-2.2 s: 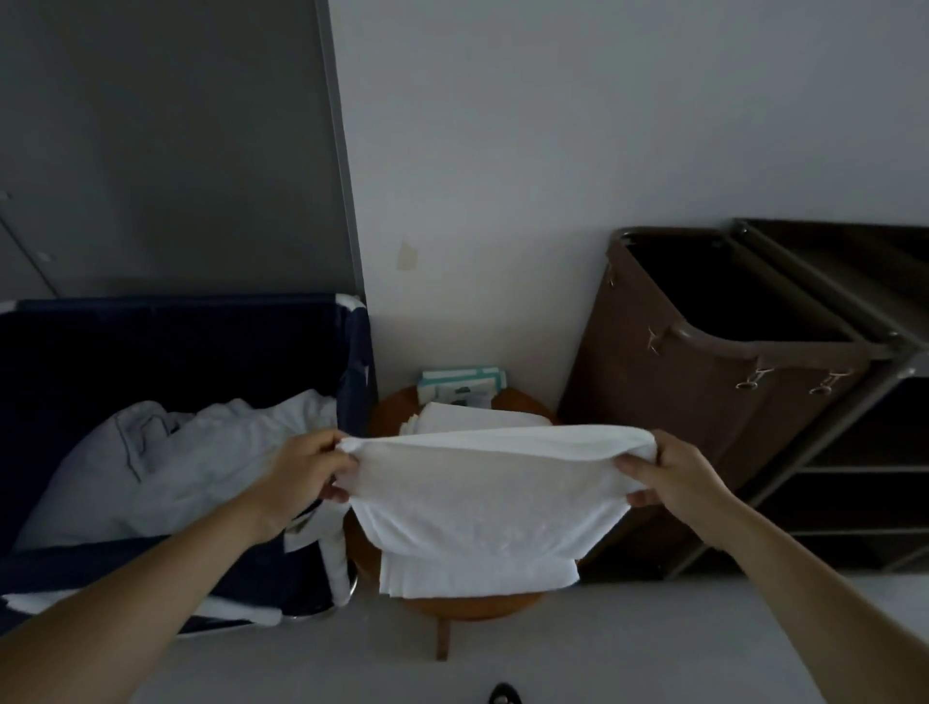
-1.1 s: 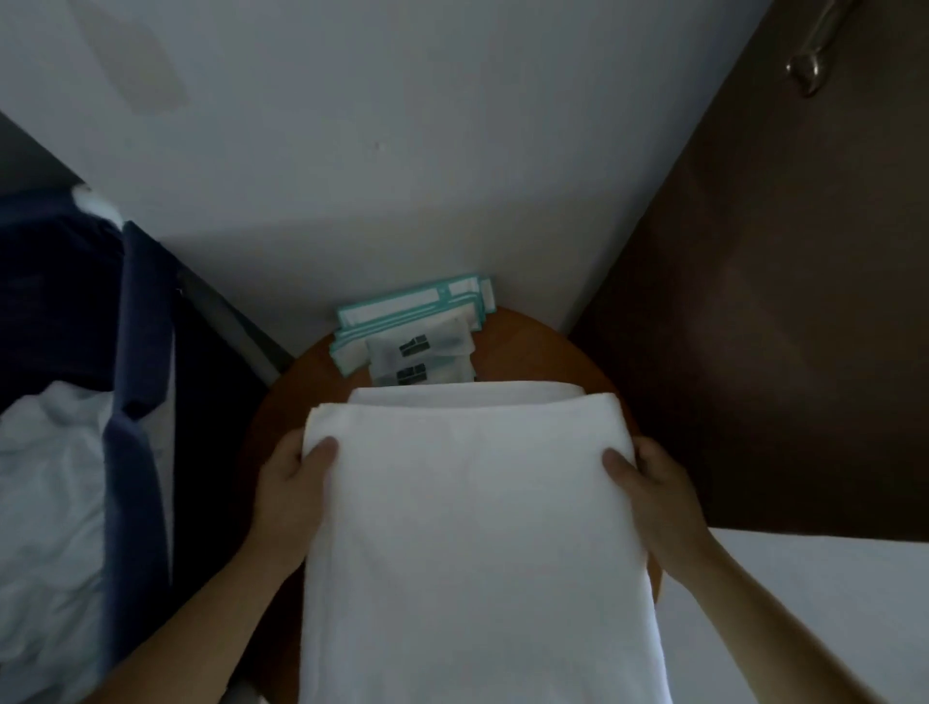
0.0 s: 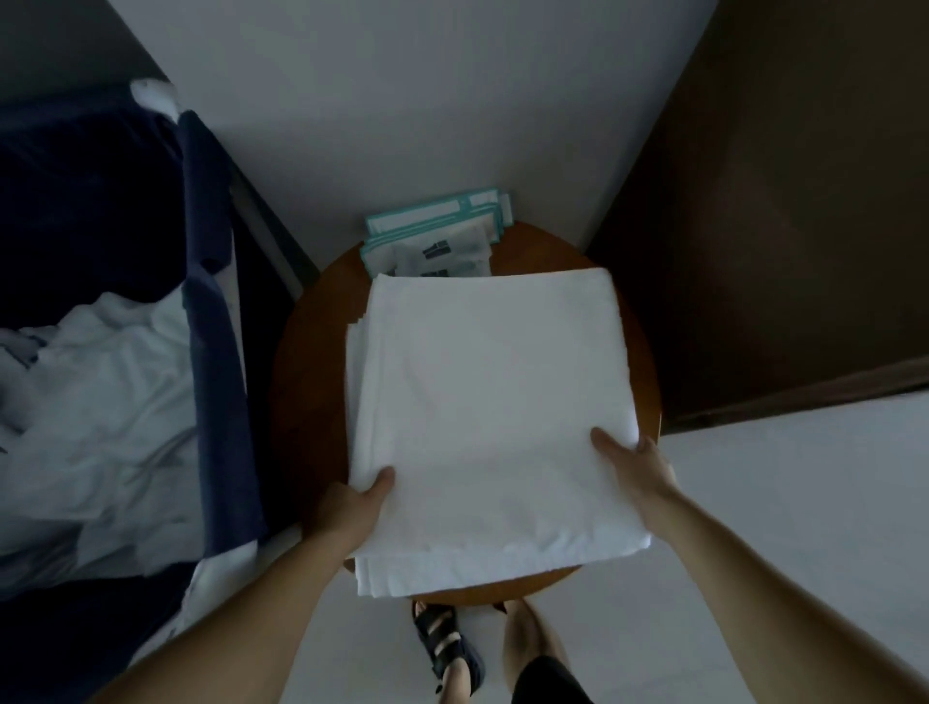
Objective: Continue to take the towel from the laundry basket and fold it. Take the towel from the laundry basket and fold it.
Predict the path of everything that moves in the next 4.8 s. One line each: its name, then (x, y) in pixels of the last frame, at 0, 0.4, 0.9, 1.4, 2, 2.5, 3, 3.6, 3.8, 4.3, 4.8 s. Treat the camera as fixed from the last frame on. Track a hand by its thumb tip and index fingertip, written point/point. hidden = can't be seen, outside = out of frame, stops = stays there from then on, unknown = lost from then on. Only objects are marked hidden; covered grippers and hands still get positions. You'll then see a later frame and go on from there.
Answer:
white towel: (498, 414) (495, 412) (486, 406) (474, 440) (484, 438) (479, 429) stops
white towel: (109, 421) (109, 421) (109, 421) (109, 421) (109, 421) (109, 421) (109, 421) (109, 421) (109, 421) (109, 421) (72, 391)
left hand: (392, 466)/(361, 498) (407, 449)/(380, 456) (372, 437)/(364, 426) (369, 489)/(357, 485) (370, 468)/(358, 464) (444, 453)/(419, 400) (449, 457)/(425, 405) (53, 270)/(9, 219) outside outside outside
right hand: (594, 427)/(618, 438) (591, 427)/(614, 438) (604, 407)/(611, 391) (582, 442)/(611, 442) (605, 470)/(615, 479) (536, 445)/(566, 392) (509, 458)/(526, 404) (141, 270)/(128, 169) (11, 325)/outside (99, 429)/(94, 337) (117, 429)/(127, 397)

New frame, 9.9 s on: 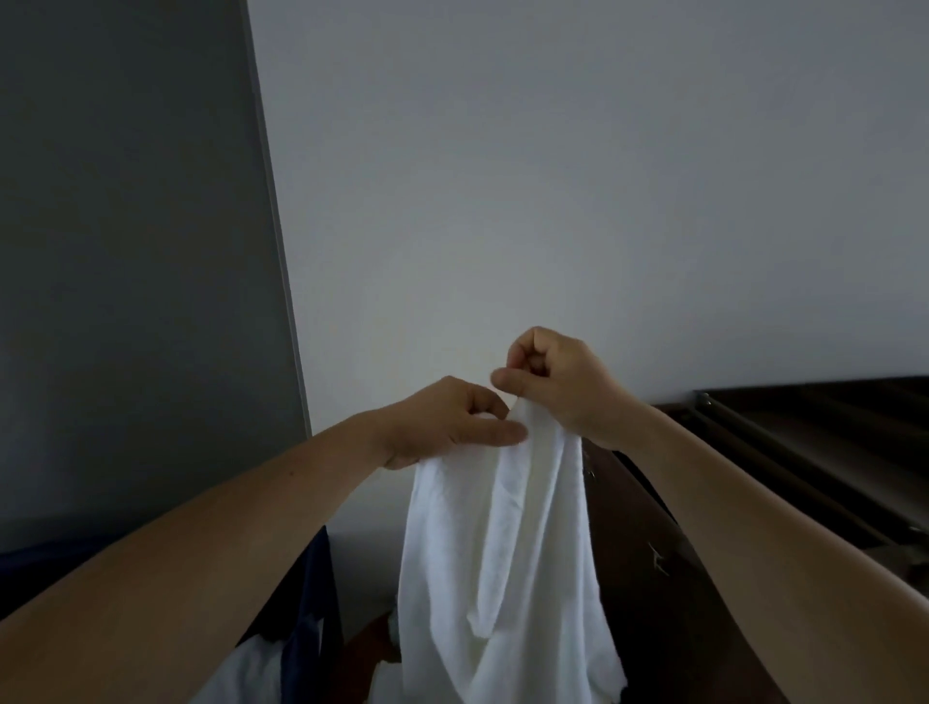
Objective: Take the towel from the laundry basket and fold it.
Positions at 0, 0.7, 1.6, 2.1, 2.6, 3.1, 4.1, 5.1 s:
white towel: (505, 566) (503, 563) (534, 557) (521, 517) (525, 548) (534, 532) (553, 549) (528, 567)
left hand: (525, 436)/(511, 440) (500, 428)/(490, 390) (548, 440)/(541, 429) (456, 284)/(447, 325) (457, 349)/(439, 378) (513, 340)/(511, 354) (528, 412)/(512, 421) (498, 412)/(506, 414)
right hand: (488, 378)/(510, 371) (527, 393)/(540, 388) (521, 367)/(531, 377) (586, 450)/(577, 427) (617, 435)/(648, 430) (567, 443)/(560, 424) (639, 388)/(644, 402) (517, 439)/(531, 451)

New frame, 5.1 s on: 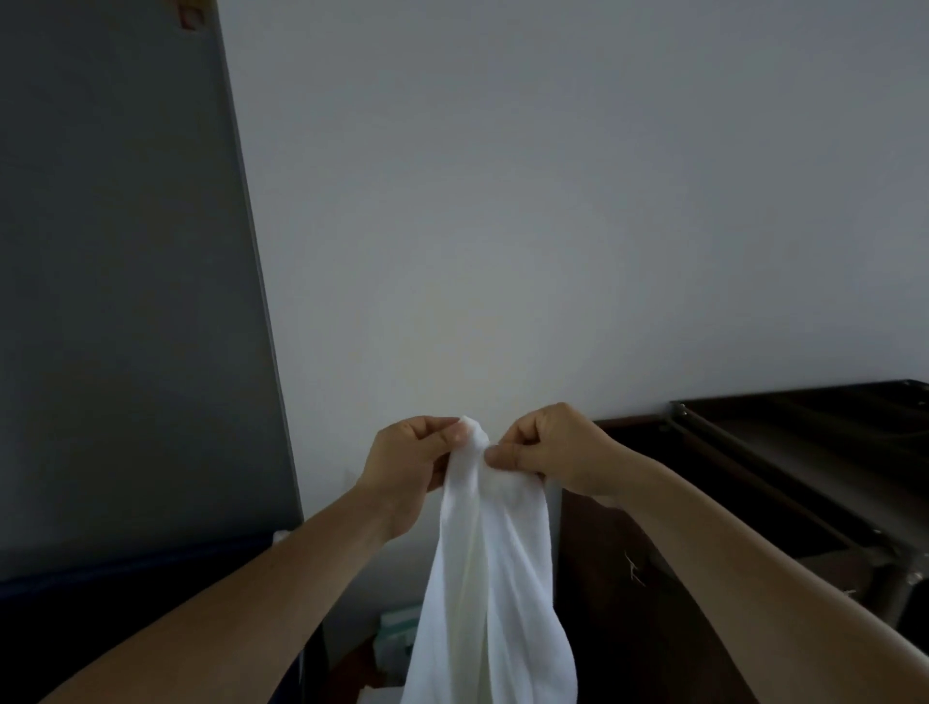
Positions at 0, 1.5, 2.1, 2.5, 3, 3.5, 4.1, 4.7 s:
white towel: (493, 581) (472, 444) (484, 474) (486, 490) (467, 520) (475, 549) (481, 523) (476, 538)
left hand: (465, 429)/(473, 431) (406, 236)/(410, 229) (418, 247)/(430, 252) (453, 262)/(464, 265) (407, 280)/(413, 279) (405, 328)/(401, 348) (394, 285)/(409, 297) (376, 307)/(385, 316)
right hand: (481, 454)/(495, 467) (471, 269)/(511, 278) (478, 346)/(489, 327) (499, 395)/(521, 425) (528, 511)/(535, 521) (578, 481)/(581, 491) (567, 504)/(574, 514) (571, 487)/(578, 502)

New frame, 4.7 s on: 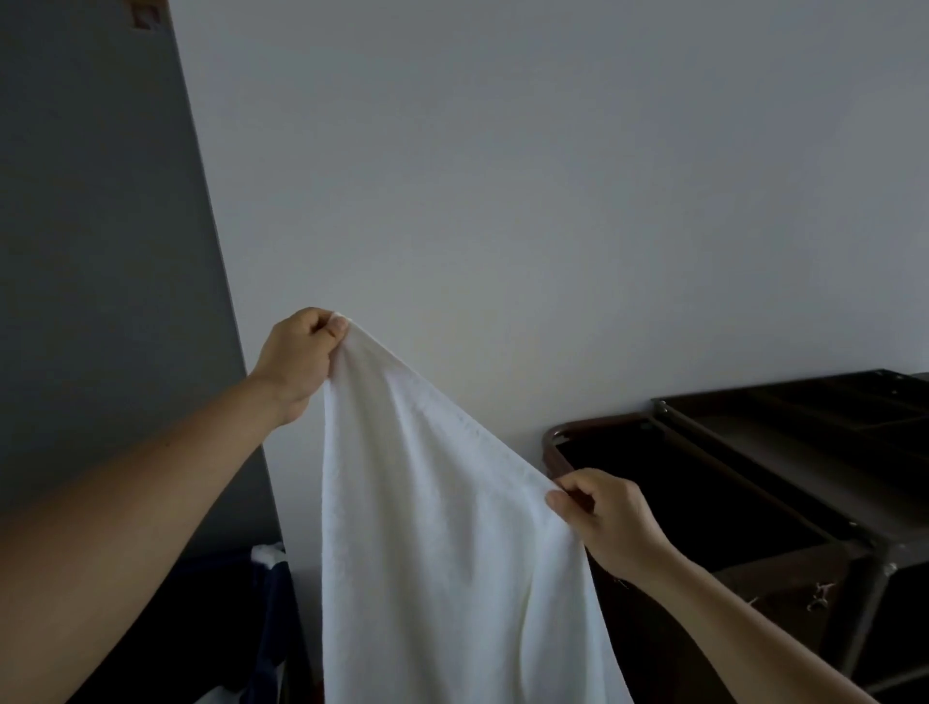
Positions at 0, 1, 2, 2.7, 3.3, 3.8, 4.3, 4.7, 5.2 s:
white towel: (450, 552) (474, 589) (430, 579) (479, 600) (471, 609) (469, 630) (456, 577) (434, 511) (432, 493)
left hand: (342, 314)/(351, 324) (465, 452)/(482, 448) (350, 362)/(346, 390) (358, 408)/(359, 412) (469, 430)/(466, 403) (487, 453)/(481, 479) (441, 399)/(447, 385) (380, 282)/(387, 268) (255, 278)/(264, 269)
right hand: (548, 494)/(555, 509) (452, 439)/(457, 437) (590, 559)/(603, 580) (619, 483)/(614, 488) (477, 449)/(483, 462) (491, 447)/(486, 459) (521, 452)/(502, 447) (545, 542)/(532, 501) (575, 316)/(599, 331)

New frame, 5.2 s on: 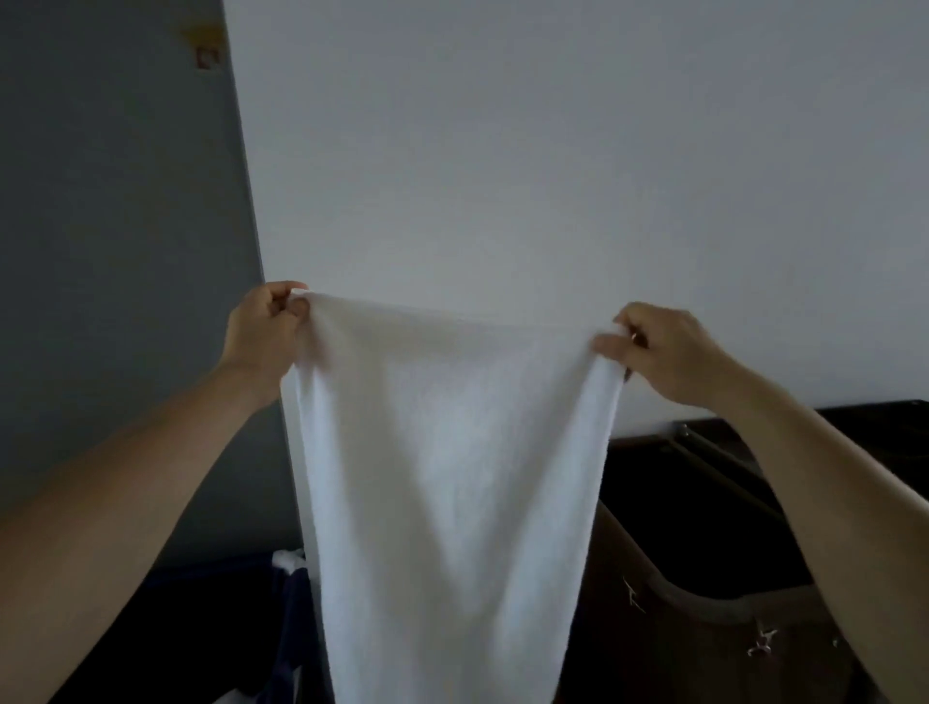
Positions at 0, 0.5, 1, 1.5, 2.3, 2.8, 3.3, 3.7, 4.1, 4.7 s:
white towel: (453, 501) (437, 492) (430, 520) (428, 497) (449, 503) (448, 498) (450, 466) outside outside outside
left hand: (297, 294)/(305, 286) (228, 327)/(243, 322) (322, 365)/(324, 339) (290, 317)/(301, 309) (304, 305)/(306, 322) (323, 306)/(316, 307) (304, 322)/(299, 320) (200, 687)/(222, 667) outside outside
right hand: (593, 337)/(616, 351) (548, 270)/(559, 261) (578, 329)/(576, 328) (568, 309)/(560, 317) (596, 303)/(604, 315) (579, 305)/(586, 316) (586, 323)/(594, 333) (642, 608)/(644, 623) outside outside

